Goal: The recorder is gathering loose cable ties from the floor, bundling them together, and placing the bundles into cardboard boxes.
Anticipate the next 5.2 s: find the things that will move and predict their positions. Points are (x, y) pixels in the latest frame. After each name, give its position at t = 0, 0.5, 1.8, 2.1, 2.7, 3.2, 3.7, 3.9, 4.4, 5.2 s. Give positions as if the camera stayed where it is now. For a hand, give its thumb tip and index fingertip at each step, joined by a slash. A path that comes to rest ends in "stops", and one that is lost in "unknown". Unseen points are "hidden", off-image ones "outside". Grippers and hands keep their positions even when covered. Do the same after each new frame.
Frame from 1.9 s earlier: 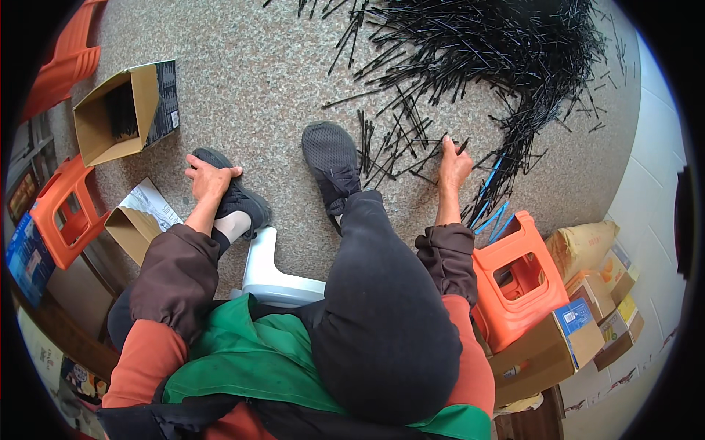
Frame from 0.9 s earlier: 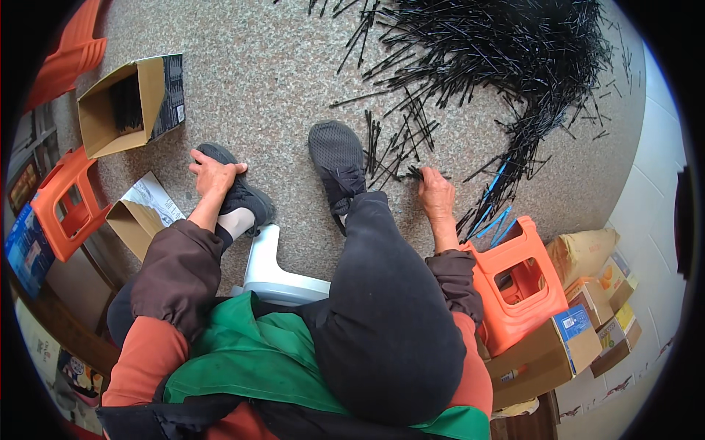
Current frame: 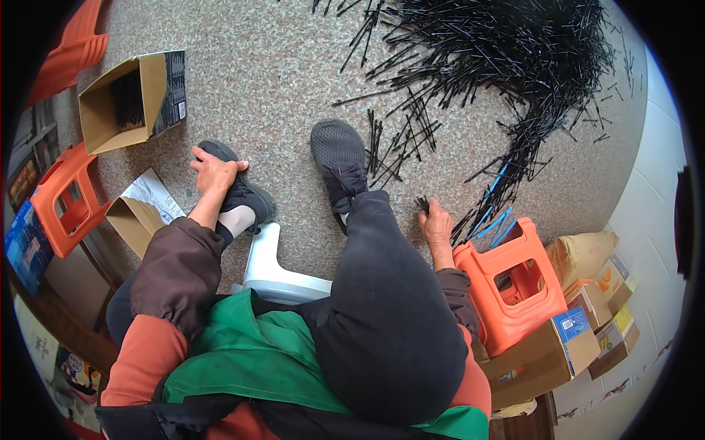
bundle of black cable ties: (424, 206) (416, 123) (467, 182) (464, 179) (452, 183) (424, 187) (434, 171) (434, 190) (432, 170) (400, 166)
right hand: (423, 212)/(429, 204) (413, 129)/(426, 127) (464, 170)/(462, 180) (463, 164)/(466, 175) (460, 168)/(461, 168) (428, 195)/(431, 186) (431, 178)/(435, 172) (430, 184)/(427, 186) (417, 160)/(418, 166) (400, 177)/(404, 167)

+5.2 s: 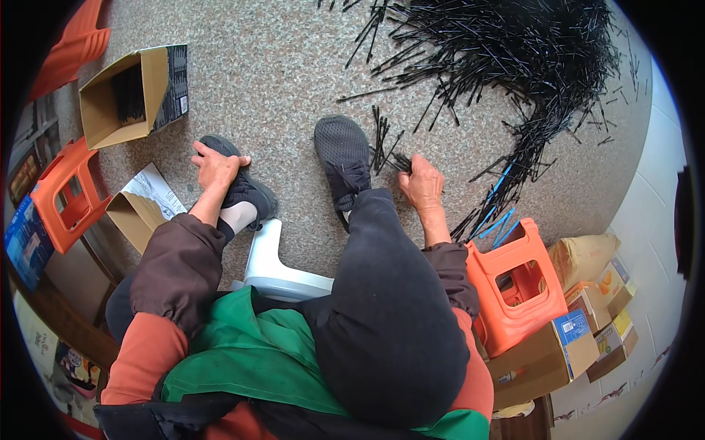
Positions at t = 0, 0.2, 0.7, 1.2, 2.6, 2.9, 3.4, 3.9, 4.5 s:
bundle of black cable ties: (404, 165) (409, 146) (410, 136) (446, 154) (432, 160) (430, 171) (444, 148) (413, 175) (406, 160)
right hand: (404, 175)/(408, 165) (402, 150)/(407, 154) (397, 138)/(407, 139) (435, 143)/(435, 148) (436, 163)/(441, 155) (426, 173)/(433, 170) (430, 147)/(434, 153) (414, 171)/(396, 148) (404, 157)/(408, 156)

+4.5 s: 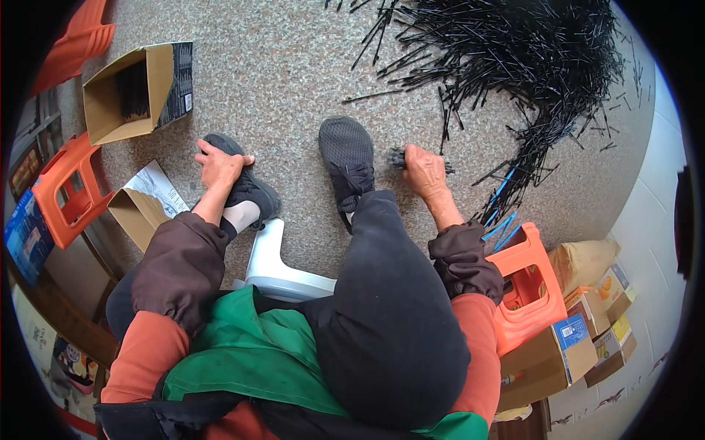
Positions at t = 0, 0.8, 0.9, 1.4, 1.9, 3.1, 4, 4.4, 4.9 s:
bundle of black cable ties: (410, 162) (455, 160) (457, 165) (473, 167) (460, 152) (467, 96) (477, 180) (445, 135) (487, 181)
right hand: (408, 159)/(412, 158) (439, 152)/(445, 155) (442, 158)/(446, 161) (461, 163)/(466, 166) (450, 151)/(457, 155) (460, 88)/(474, 104) (475, 159)/(470, 176) (438, 129)/(453, 138) (482, 156)/(482, 163)

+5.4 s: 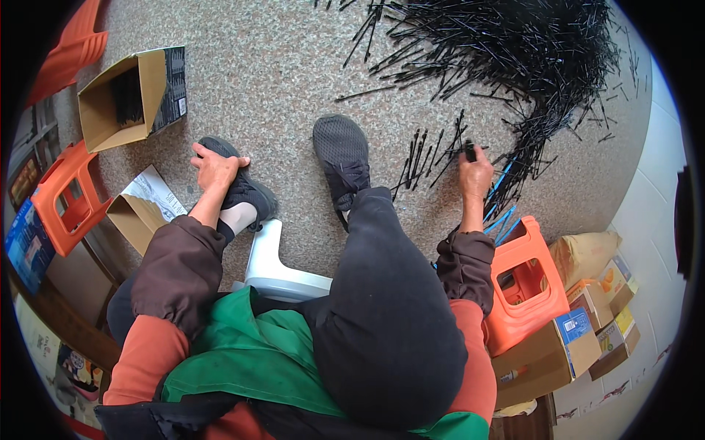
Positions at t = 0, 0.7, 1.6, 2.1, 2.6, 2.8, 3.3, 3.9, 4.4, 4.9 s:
bundle of black cable ties: (470, 153) (479, 135) (434, 174) (426, 177) (433, 189) (438, 194) (432, 157) (428, 148) (435, 161) (421, 198)
right hand: (465, 152)/(473, 148) (467, 133)/(474, 141) (435, 186)/(438, 167) (430, 183)/(429, 170) (438, 193)/(435, 176) (440, 199)/(440, 184) (421, 158)/(433, 161) (421, 154)/(433, 156) (429, 166)/(437, 164) (419, 190)/(407, 172)

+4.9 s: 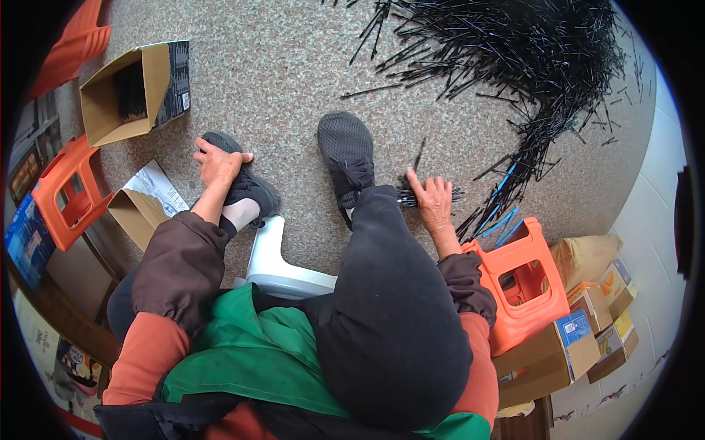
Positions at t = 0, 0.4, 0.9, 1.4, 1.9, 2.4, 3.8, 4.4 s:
bundle of black cable ties: (424, 197) (430, 175) (459, 196) (441, 131) (423, 104) (467, 175) (461, 156) (467, 159)
right hand: (422, 189)/(411, 170) (432, 177)/(436, 172) (454, 199)/(459, 199) (442, 140)/(449, 134) (432, 112)/(433, 106) (455, 167)/(457, 170) (460, 165)/(466, 156) (455, 160)/(460, 162)

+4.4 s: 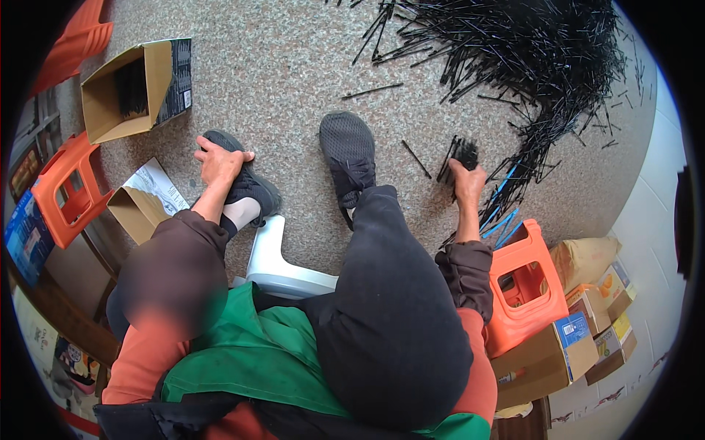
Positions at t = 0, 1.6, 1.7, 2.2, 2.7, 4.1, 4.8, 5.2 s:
bundle of black cable ties: (466, 159) (440, 161) (441, 165) (408, 153) (376, 98) (379, 113) (355, 158) (350, 159)
left hand: (249, 156)/(198, 140) (246, 157)/(195, 141) (245, 157)/(195, 141) (245, 157)/(195, 142) (248, 157)/(197, 141) (337, 105)/(317, 85) (362, 187)/(371, 182) (354, 172)/(374, 172)
right hand: (454, 161)/(459, 163) (430, 166)/(437, 169) (428, 167)/(434, 171) (405, 160)/(412, 157) (375, 96)/(376, 96) (372, 105)/(361, 103) (385, 91)/(352, 86) (368, 98)/(341, 86)

